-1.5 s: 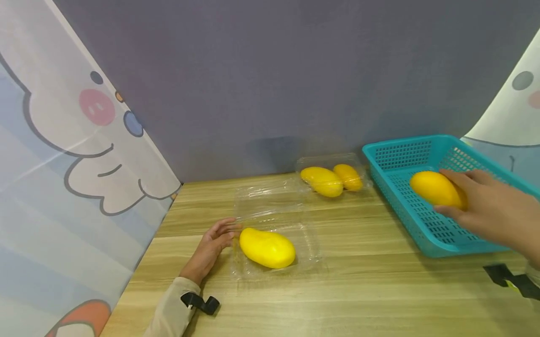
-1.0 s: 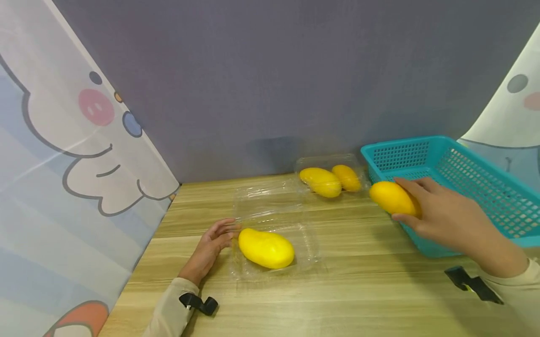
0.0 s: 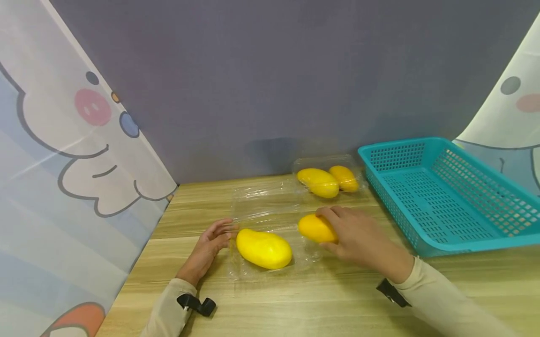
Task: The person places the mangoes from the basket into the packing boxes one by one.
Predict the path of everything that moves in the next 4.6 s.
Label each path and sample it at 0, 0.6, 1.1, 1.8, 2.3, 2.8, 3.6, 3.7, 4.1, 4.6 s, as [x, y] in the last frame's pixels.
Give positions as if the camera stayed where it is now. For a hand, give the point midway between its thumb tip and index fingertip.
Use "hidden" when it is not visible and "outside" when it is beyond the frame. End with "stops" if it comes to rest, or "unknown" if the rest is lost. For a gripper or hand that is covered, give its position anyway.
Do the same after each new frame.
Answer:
small orange-yellow mango: [319, 228] [301, 228] [300, 236] [292, 235] stops
right hand: [320, 234] [296, 233] [289, 239] [291, 238] [290, 238] [299, 219] [302, 214] [301, 215] [302, 214] [303, 205]

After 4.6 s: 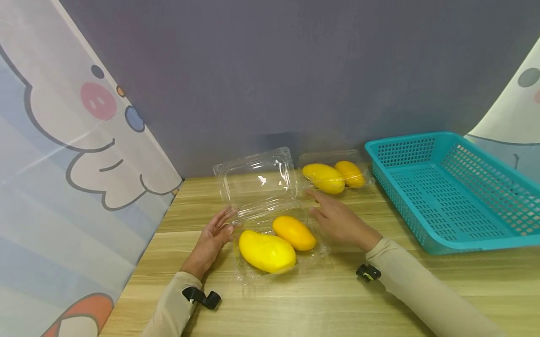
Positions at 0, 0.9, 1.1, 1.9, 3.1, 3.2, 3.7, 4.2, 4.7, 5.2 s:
small orange-yellow mango: [294, 233] [294, 233] [294, 233] [298, 228] [298, 221] [297, 222] [306, 220] stops
clear plastic clamshell box: [274, 227] [277, 231] [278, 232] [278, 233] [279, 228] [280, 228] [288, 225] stops
large yellow mango: [267, 253] [267, 253] [267, 253] [271, 247] [271, 236] [271, 236] [279, 232] stops
left hand: [229, 219] [232, 217] [233, 217] [230, 214] [236, 243] [239, 251] [247, 255] [250, 260] stops
right hand: [308, 201] [316, 178] [315, 182] [321, 209] [327, 241] [326, 243] [331, 245] stops

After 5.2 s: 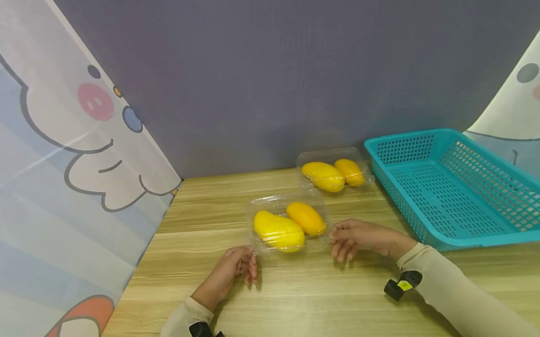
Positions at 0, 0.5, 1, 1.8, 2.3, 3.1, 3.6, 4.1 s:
small orange-yellow mango: [306, 218] [306, 218] [306, 218] [306, 218] [306, 218] [298, 218] [287, 217] [280, 212]
clear plastic clamshell box: [289, 223] [289, 223] [289, 223] [287, 222] [287, 222] [280, 223] [270, 220] [263, 216]
large yellow mango: [279, 231] [279, 231] [279, 231] [279, 231] [279, 231] [271, 231] [260, 228] [253, 222]
left hand: [252, 260] [252, 259] [252, 259] [238, 244] [283, 238] [284, 243] [268, 240] [258, 232]
right hand: [333, 246] [334, 245] [333, 245] [332, 243] [331, 241] [328, 239] [326, 247] [328, 263]

